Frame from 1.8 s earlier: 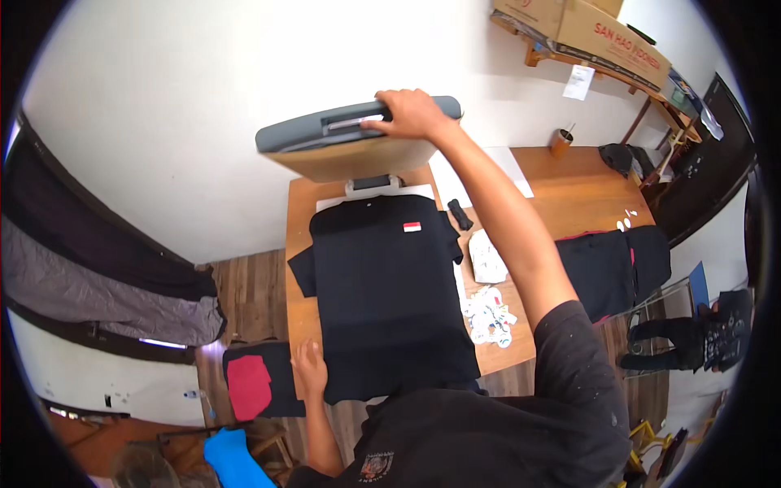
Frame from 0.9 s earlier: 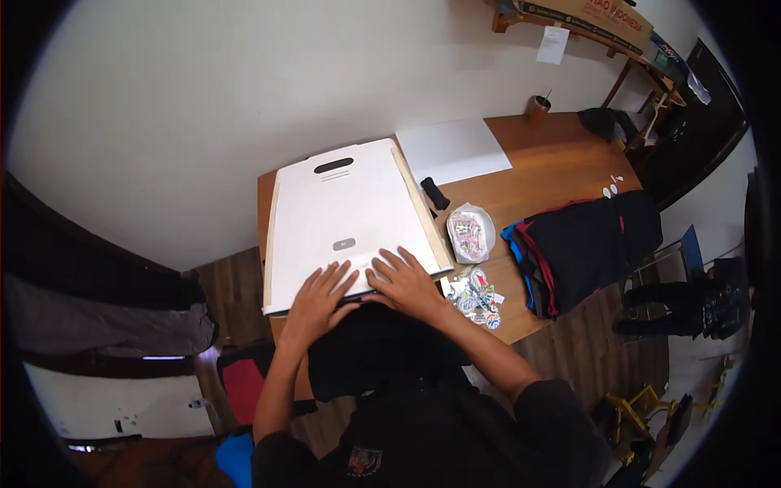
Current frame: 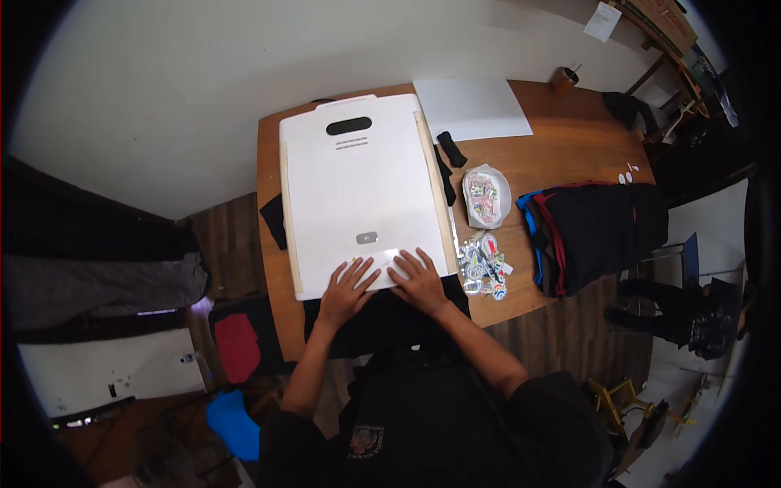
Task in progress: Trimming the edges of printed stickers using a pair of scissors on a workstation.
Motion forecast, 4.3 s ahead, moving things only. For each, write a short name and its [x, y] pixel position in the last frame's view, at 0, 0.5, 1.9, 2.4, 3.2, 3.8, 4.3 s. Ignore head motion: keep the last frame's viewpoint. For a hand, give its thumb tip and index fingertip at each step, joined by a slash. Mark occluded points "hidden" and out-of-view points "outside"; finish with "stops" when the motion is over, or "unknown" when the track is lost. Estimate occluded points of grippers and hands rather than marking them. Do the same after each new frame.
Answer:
white plastic bag of sticker scraps: [486, 196] [486, 196] [491, 195] [393, 220] [386, 228] stops
left hand: [367, 291]/[374, 268] [345, 248]/[330, 228] [312, 244]/[311, 260] [322, 244]/[318, 266] [362, 376]/[352, 386] [389, 370]/[381, 380] [382, 335]/[373, 344]
right hand: [389, 287]/[387, 269] [370, 250]/[365, 227] [491, 222]/[483, 231] [417, 254]/[409, 274] [483, 271]/[491, 263] [484, 269]/[489, 254] [478, 262]/[485, 246]

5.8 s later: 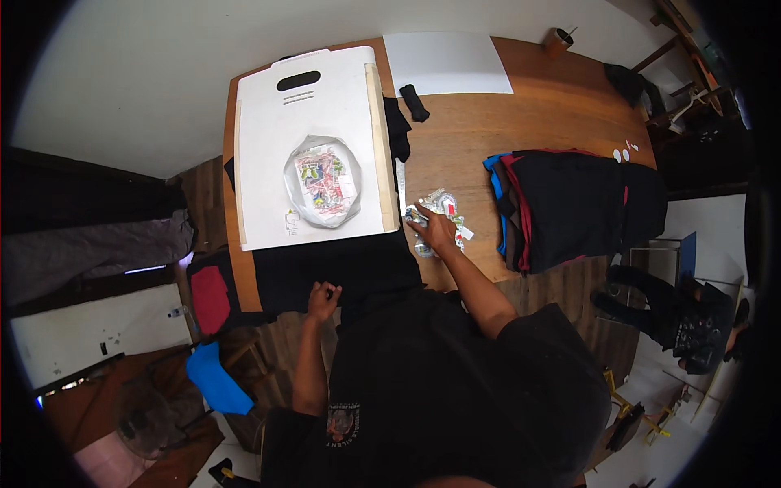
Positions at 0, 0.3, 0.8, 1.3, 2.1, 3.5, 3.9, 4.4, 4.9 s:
small black scissors: hidden hidden hidden [450, 216] hidden [377, 217] [369, 212] [353, 229] [353, 230]
colorful panda sticker: hidden hidden hidden hidden [418, 211] [324, 212] [315, 219] [318, 222] [322, 223]
left hand: [334, 285]/[327, 289] [334, 285]/[328, 288] [334, 287]/[327, 290] [336, 286]/[329, 289] [336, 287]/[330, 290] [294, 219]/[287, 207] [310, 223]/[294, 203] [311, 226]/[295, 206] [316, 228]/[297, 209]
right hand: [406, 221]/[413, 204] [408, 220]/[413, 206] [405, 216]/[415, 205] [431, 217]/[445, 204] [407, 214]/[412, 202] [363, 218]/[357, 210] [369, 211]/[354, 224] [357, 229]/[348, 248] [356, 227]/[346, 248]

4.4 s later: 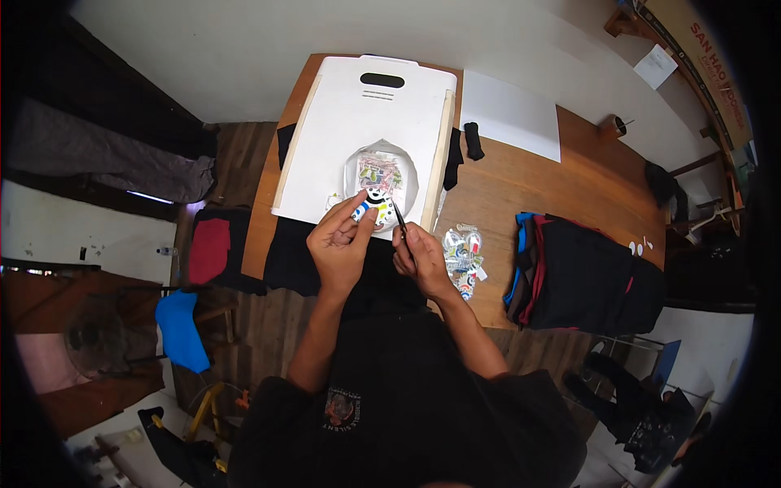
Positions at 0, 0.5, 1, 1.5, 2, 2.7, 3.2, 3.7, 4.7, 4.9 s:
small black scissors: [402, 226] [401, 227] [401, 226] [402, 227] [402, 225] [402, 226] [402, 226] [402, 226] [419, 215] [405, 227]
right hand: [406, 226]/[388, 242] [407, 224]/[388, 241] [406, 226]/[388, 242] [407, 226]/[389, 242] [408, 225]/[390, 242] [407, 227]/[391, 244] [407, 228]/[391, 245] [409, 227]/[391, 243] [418, 205]/[395, 211] [409, 226]/[391, 241]

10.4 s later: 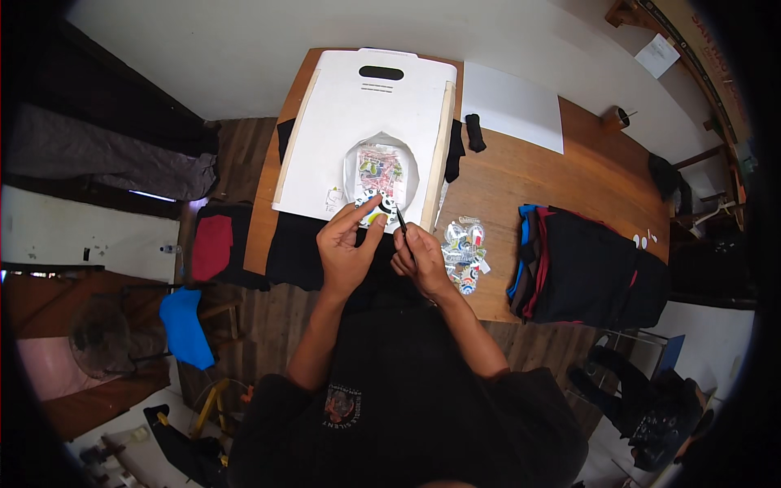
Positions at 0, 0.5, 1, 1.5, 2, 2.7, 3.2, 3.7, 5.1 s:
small black scissors: [402, 222] [401, 222] [402, 221] [403, 222] [404, 222] [405, 221] [423, 222] [439, 204] [403, 227]
colorful panda sticker: [377, 209] [377, 209] [378, 209] [380, 210] [381, 210] [382, 211] [377, 208] [388, 223] [380, 216]
left hand: [379, 215]/[375, 189] [379, 216]/[374, 189] [380, 217]/[375, 189] [382, 217]/[377, 190] [382, 216]/[377, 189] [382, 217]/[377, 190] [377, 214]/[373, 187] [391, 232]/[383, 191] [379, 222]/[374, 192]

